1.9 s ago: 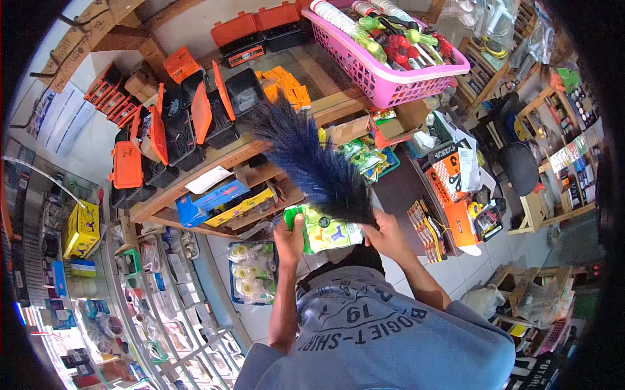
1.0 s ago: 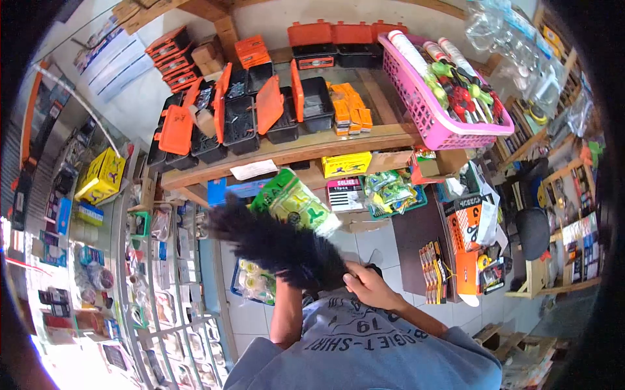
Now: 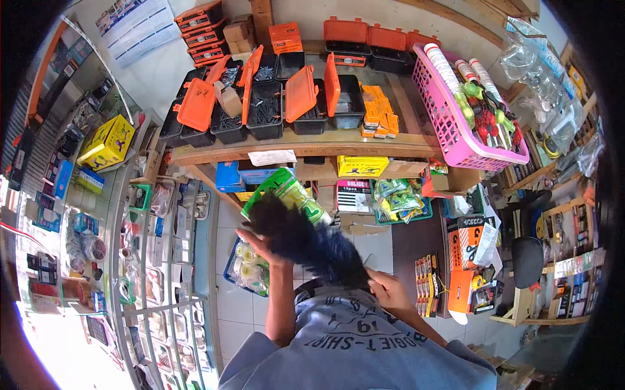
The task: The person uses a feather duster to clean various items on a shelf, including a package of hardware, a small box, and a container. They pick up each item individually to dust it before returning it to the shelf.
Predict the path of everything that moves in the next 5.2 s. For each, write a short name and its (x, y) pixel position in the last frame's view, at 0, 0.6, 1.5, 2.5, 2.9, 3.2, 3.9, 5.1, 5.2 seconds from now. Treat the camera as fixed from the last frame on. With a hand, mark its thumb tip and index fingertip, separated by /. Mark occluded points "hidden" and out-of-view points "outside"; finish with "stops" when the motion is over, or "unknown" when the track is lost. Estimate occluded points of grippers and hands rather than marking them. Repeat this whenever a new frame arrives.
dark blue feather duster: (311, 244) (320, 228) (329, 222) (332, 221) (318, 244) (327, 226) (310, 252) (304, 253) (302, 252)
green and yellow plastic hardware packet: (286, 203) (277, 214) (279, 218) (282, 222) (289, 212) (290, 232) (322, 265) (329, 278) (329, 278)
left hand: (240, 230)/(263, 203) (238, 234)/(261, 207) (238, 236)/(263, 211) (241, 237)/(265, 213) (246, 235)/(269, 212) (255, 237)/(276, 215) (301, 272)/(310, 258) (333, 286)/(328, 259) (332, 284)/(328, 258)
right hand: (370, 284)/(363, 269) (381, 278)/(373, 262) (388, 273)/(382, 259) (385, 274)/(380, 260) (381, 278)/(377, 265) (378, 276)/(374, 264) (375, 265)/(369, 257) (365, 261)/(378, 266) (364, 262)/(376, 267)

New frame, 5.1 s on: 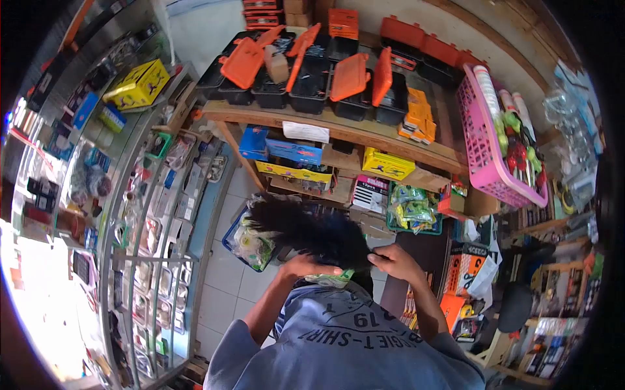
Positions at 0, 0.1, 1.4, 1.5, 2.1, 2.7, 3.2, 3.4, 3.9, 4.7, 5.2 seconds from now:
dark blue feather duster: (314, 234) (312, 233) (331, 234) (333, 234) (330, 229) (308, 214) (306, 204) (305, 221) (295, 237) (293, 224) (298, 223)
green and yellow plastic hardware packet: (332, 265) (333, 265) (297, 248) (298, 247) (286, 228) (270, 205) (272, 200) (251, 181) (257, 183) (291, 195) (297, 213)
left hand: (334, 274)/(336, 246) (334, 273)/(336, 245) (308, 251)/(310, 225) (302, 251)/(305, 224) (258, 216)/(274, 206) (247, 191)/(267, 182) (260, 183)/(276, 174) (229, 179)/(247, 166) (226, 189)/(243, 172) (245, 204)/(265, 187) (258, 208)/(277, 197)
right hand: (373, 257)/(382, 266) (371, 257)/(381, 266) (382, 261)/(388, 273) (384, 262)/(390, 274) (380, 260)/(386, 272) (349, 265)/(355, 280) (342, 255)/(348, 267) (348, 264)/(355, 272) (347, 265)/(356, 272) (337, 269)/(348, 277) (339, 262)/(347, 277)

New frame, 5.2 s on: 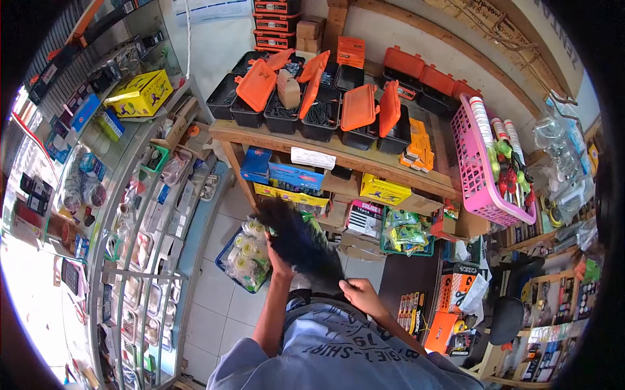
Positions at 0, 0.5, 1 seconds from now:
dark blue feather duster: (302, 247) (308, 246) (319, 243)
green and yellow plastic hardware packet: (301, 237) (280, 248) (298, 261)
left hand: (263, 231)/(281, 220) (270, 233)/(283, 229) (284, 241)/(298, 240)
right hand: (341, 284)/(349, 298) (343, 287)/(350, 301) (355, 286)/(362, 303)

